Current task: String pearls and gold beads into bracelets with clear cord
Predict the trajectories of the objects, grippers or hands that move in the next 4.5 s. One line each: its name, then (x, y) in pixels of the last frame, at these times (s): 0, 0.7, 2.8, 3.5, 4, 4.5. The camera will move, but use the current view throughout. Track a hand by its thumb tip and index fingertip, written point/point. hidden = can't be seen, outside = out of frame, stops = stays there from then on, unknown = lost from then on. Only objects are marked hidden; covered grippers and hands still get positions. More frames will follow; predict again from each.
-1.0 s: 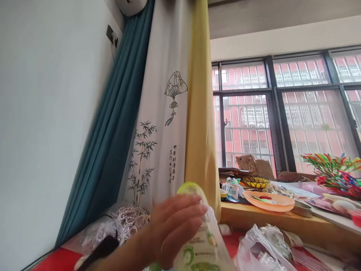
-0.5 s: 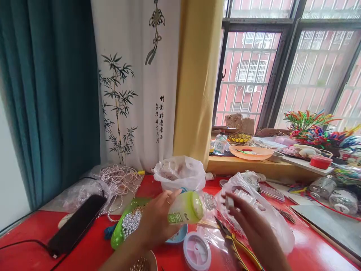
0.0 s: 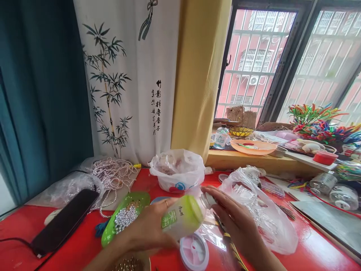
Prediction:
green-labelled tea bottle: (178, 217) (178, 222) outside (175, 253) (180, 234) (236, 177)
white bottle cap: (209, 199) (208, 206) (217, 223) hidden hidden hidden
left hand: (175, 250)/(182, 204) (187, 243)/(179, 201) (180, 251)/(189, 247) (190, 265)/(190, 220) (182, 251)/(184, 207) (168, 211)/(173, 194)
right hand: (213, 205)/(203, 190) (208, 200)/(206, 209) (213, 204)/(201, 209) (209, 203)/(201, 219) (203, 203)/(197, 221) (268, 174)/(263, 174)

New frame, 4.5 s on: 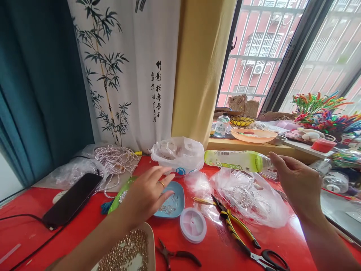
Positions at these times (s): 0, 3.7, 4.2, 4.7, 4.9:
green-labelled tea bottle: (237, 160) (213, 156) stops
spool of clear cord: (193, 224) (193, 224) (200, 224) (202, 226) (200, 215)
left hand: (171, 190)/(175, 175) (191, 243)/(199, 221) (192, 216)/(197, 203) (193, 212)/(198, 209) (193, 202)/(198, 202)
right hand: (270, 157)/(265, 159) (261, 176)/(258, 179) unknown

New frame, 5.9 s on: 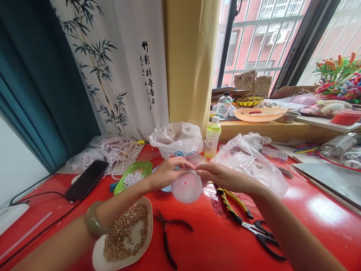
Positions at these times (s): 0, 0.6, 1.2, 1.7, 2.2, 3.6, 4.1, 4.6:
spool of clear cord: (187, 186) (182, 173) (171, 175) (174, 178) (174, 175) (198, 206) stops
left hand: (190, 171)/(195, 170) (182, 162)/(181, 160) (174, 163)/(174, 162) (178, 164)/(179, 165) (175, 161)/(176, 159) (191, 182)/(191, 184) (207, 201)/(213, 199) (212, 197)/(216, 198)
right hand: (197, 171)/(197, 183) (224, 152)/(220, 159) (270, 136)/(263, 143) (245, 135)/(239, 130) (196, 169)/(194, 178) (219, 167)/(215, 174) (218, 170)/(214, 177) (218, 189)/(213, 191)

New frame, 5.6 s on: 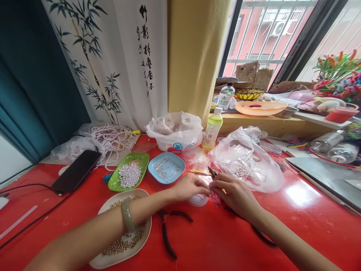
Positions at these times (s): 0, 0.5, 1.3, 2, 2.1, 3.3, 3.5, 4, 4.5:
left hand: (211, 193)/(213, 194) (208, 192)/(207, 185) (202, 189)/(201, 192) (199, 190)/(197, 188) (198, 189)/(197, 188) (196, 191)/(197, 189) (196, 191)/(192, 191) (196, 190)/(195, 194) (195, 191)/(192, 195)
right hand: (212, 186)/(209, 190) (211, 188)/(206, 182) (235, 146)/(227, 138) (204, 193)/(199, 196) (203, 192)/(199, 196) (201, 191)/(201, 197) (203, 192)/(202, 198) (204, 195)/(200, 200) (203, 194)/(200, 201)

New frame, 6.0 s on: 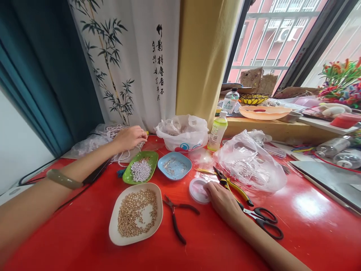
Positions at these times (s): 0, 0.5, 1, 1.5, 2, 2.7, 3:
spool of clear cord: (200, 190) (203, 183) (202, 179) stops
left hand: (147, 138)/(146, 141) (113, 126)/(113, 126) (152, 134)/(152, 135) (187, 153)/(186, 153) (172, 159)/(171, 160) (164, 169)/(165, 170) (139, 172)/(141, 175)
right hand: (209, 188)/(207, 194) (212, 181)/(209, 185) (214, 159)/(210, 160) (218, 157)/(210, 159) (223, 171)/(220, 173) (177, 174)/(175, 179) (176, 187)/(174, 193)

